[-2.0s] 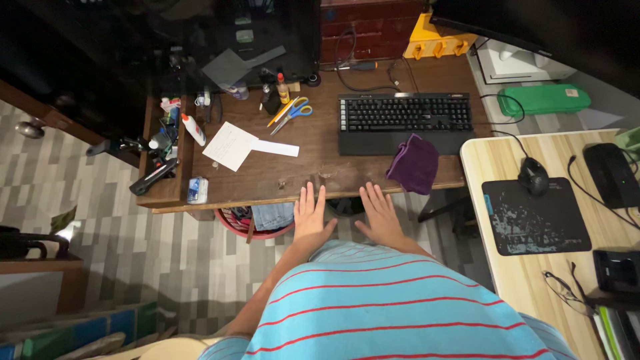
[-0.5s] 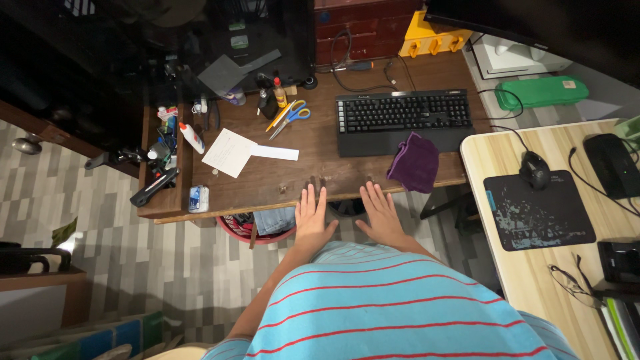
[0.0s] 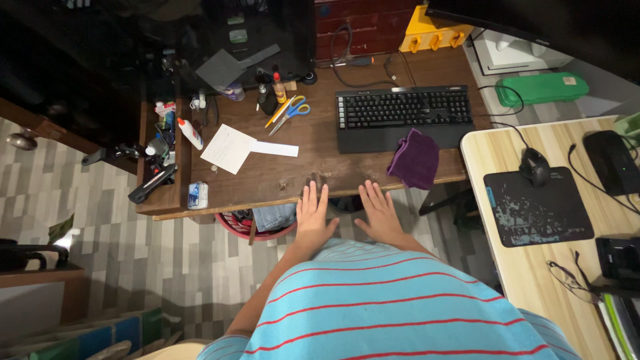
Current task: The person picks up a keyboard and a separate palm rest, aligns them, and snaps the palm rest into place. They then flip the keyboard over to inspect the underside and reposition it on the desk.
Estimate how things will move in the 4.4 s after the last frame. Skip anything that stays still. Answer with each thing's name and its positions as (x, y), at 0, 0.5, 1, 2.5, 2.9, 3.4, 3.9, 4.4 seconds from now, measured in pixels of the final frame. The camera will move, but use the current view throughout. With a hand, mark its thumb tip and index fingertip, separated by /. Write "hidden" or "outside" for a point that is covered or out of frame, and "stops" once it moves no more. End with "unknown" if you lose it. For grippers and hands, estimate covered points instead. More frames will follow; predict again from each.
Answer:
black keyboard: (403, 108) (403, 108) (403, 108) (403, 108) (402, 125) (393, 132) (359, 131) (365, 129)
black palm rest: (404, 139) (404, 139) (404, 139) (404, 139) (407, 158) (401, 166) (376, 161) (374, 147)
left hand: (336, 221)/(325, 186) (336, 221)/(325, 185) (335, 220)/(323, 184) (366, 142)/(345, 128) (356, 134)/(336, 126) (342, 130)/(332, 134) (299, 151)/(294, 153) (293, 137)/(291, 132)
right hand: (357, 222)/(362, 187) (355, 222)/(362, 186) (356, 221)/(362, 186) (465, 130)/(484, 113) (479, 126)/(499, 112) (472, 117)/(481, 110) (442, 100)/(443, 90) (454, 87)/(450, 78)

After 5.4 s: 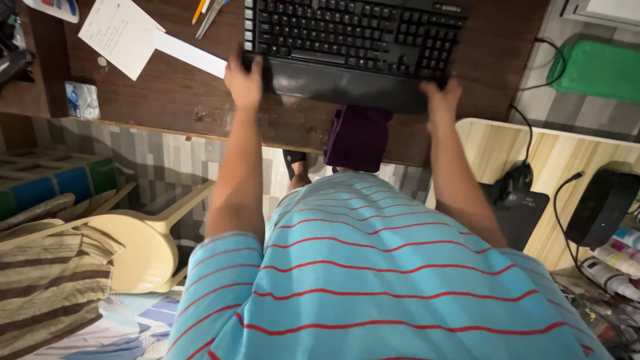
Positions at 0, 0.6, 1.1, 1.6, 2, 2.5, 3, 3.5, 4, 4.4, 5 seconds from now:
black keyboard: (352, 35) (356, 36) (356, 37) (355, 34) (354, 33) (351, 31) (335, 24) (318, 36) (317, 35) (312, 37) (311, 36)
black palm rest: (346, 86) (349, 87) (349, 90) (349, 89) (349, 88) (347, 85) (328, 78) (301, 80) stops
left hand: (259, 58)/(238, 44) (254, 60)/(253, 58) (252, 55)/(249, 63) (251, 52)/(251, 52) (253, 61)/(255, 75) (249, 55)/(253, 74) (247, 69)/(255, 65) (273, 75)/(278, 70) (270, 76)/(280, 67) (267, 78)/(279, 72) (265, 81)/(272, 72)
right hand: (425, 85)/(440, 67) (440, 85)/(448, 87) (440, 84)/(451, 83) (437, 81)/(454, 73) (440, 83)/(455, 80) (440, 70)/(445, 69) (425, 75)/(438, 65) (402, 94)/(404, 83) (402, 88)/(391, 86) (399, 91)/(385, 98) (397, 98)/(397, 98)

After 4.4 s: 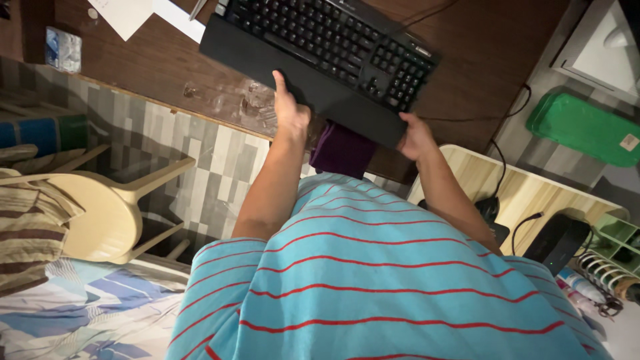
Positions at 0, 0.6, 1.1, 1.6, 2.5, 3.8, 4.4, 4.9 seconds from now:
black keyboard: (328, 42) (327, 41) (348, 51) (355, 56) (353, 52) (323, 35) (299, 28) (315, 40)
black palm rest: (303, 82) (305, 80) (332, 101) (338, 105) (338, 100) (313, 87) (296, 86) (280, 89)
left hand: (276, 73)/(288, 69) (274, 76)/(281, 68) (242, 28)/(239, 31) (253, 32)/(234, 40) (249, 32)/(240, 32) (261, 60)/(285, 54) (261, 69)/(273, 62) (257, 68)/(267, 64)
right hand: (402, 111)/(387, 115) (399, 118)/(398, 117) (426, 119)/(422, 120) (426, 120)/(429, 125) (431, 111)/(432, 122) (512, 33)/(504, 34) (336, 2)/outside (345, 19)/(345, 31)

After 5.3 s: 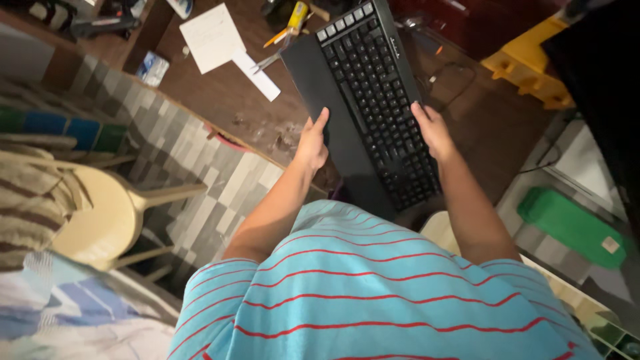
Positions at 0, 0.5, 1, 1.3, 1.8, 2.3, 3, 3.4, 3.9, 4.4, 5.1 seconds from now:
black keyboard: (382, 108) (387, 106) (380, 94) (383, 99) (376, 119) (384, 123) (411, 116) stops
black palm rest: (332, 128) (335, 123) (326, 113) (320, 110) (279, 130) (274, 126) (291, 114) (285, 118) stops
purple cloth: (381, 200) (381, 200) (381, 200) (381, 200) (381, 200) (381, 200) (420, 224) stops
thin black USB mouse cable: (520, 135) (520, 135) (520, 135) (520, 135) (520, 135) (520, 135) (520, 135) (520, 135) (520, 135) outside outside
left hand: (324, 111)/(327, 106) (322, 112)/(330, 102) (305, 90)/(332, 87) (299, 92)/(323, 91) (244, 110)/(266, 108) (250, 106)/(252, 103) (328, 118)/(315, 91) (414, 155)/(424, 132) (527, 214)/(540, 200) (610, 179)/(590, 176) (614, 220)/(606, 222)
right hand: (415, 106)/(410, 108) (420, 110)/(412, 111) (414, 98)/(400, 101) (418, 97)/(406, 102) (400, 108)/(410, 115) (423, 95)/(426, 96) (443, 234)/(449, 228) (513, 251)/(532, 246) (535, 257)/(549, 253) (533, 251)/(546, 246) (535, 230)/(547, 220)

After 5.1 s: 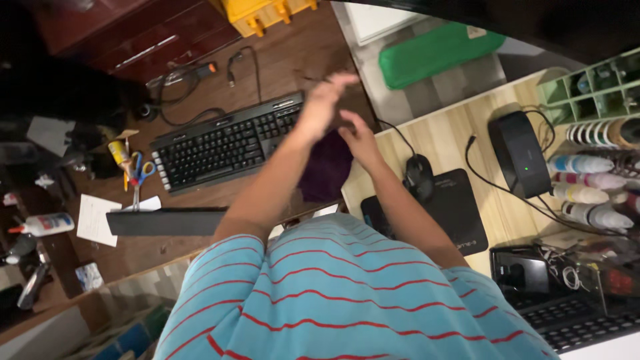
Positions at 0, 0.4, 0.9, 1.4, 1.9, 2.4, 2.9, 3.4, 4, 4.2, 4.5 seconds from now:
black keyboard: (230, 143) (230, 143) (230, 143) (230, 143) (238, 159) (237, 171) (228, 169) (226, 169) (220, 162) (222, 165) (217, 176)
thin black USB mouse cable: (335, 82) (292, 120) (301, 119) (307, 133) (276, 165) (276, 165) (276, 165) (276, 165) (276, 165) (276, 165) (206, 95)
left hand: (338, 85)/(350, 84) (334, 133)/(335, 114) (311, 119)/(307, 118) (289, 125)/(276, 98) (155, 179)/(138, 183) (139, 174)/(135, 179) (206, 218)/(172, 183) (218, 207)/(192, 176) (168, 184)/(142, 170) (175, 190)/(154, 175) (166, 196)/(145, 185)
right hand: (341, 132)/(343, 114) (335, 97)/(327, 92) (365, 95)/(359, 99) (319, 139)/(320, 128) (248, 141)/(256, 122) (226, 159)/(239, 148) (228, 160)/(238, 147) (218, 162)/(239, 146) (199, 173)/(212, 155) (203, 180)/(215, 163) (212, 124)/(216, 111)

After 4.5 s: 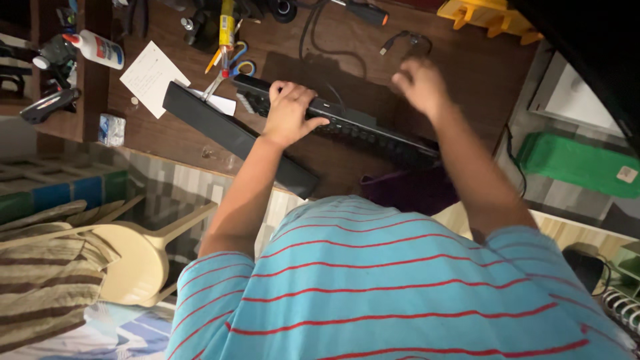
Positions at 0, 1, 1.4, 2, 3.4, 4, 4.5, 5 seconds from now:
thin black USB mouse cable: (418, 50) (435, 55) (376, 76) (362, 63) (349, 87) (354, 87) (346, 75) (346, 87)
right hand: (396, 79)/(405, 70) (443, 2)/(448, 0) (363, 76)/(363, 72) (356, 62)/(358, 58) (342, 84)/(339, 83) (346, 82)/(345, 81) (343, 79)/(341, 74) (341, 91)/(341, 90)

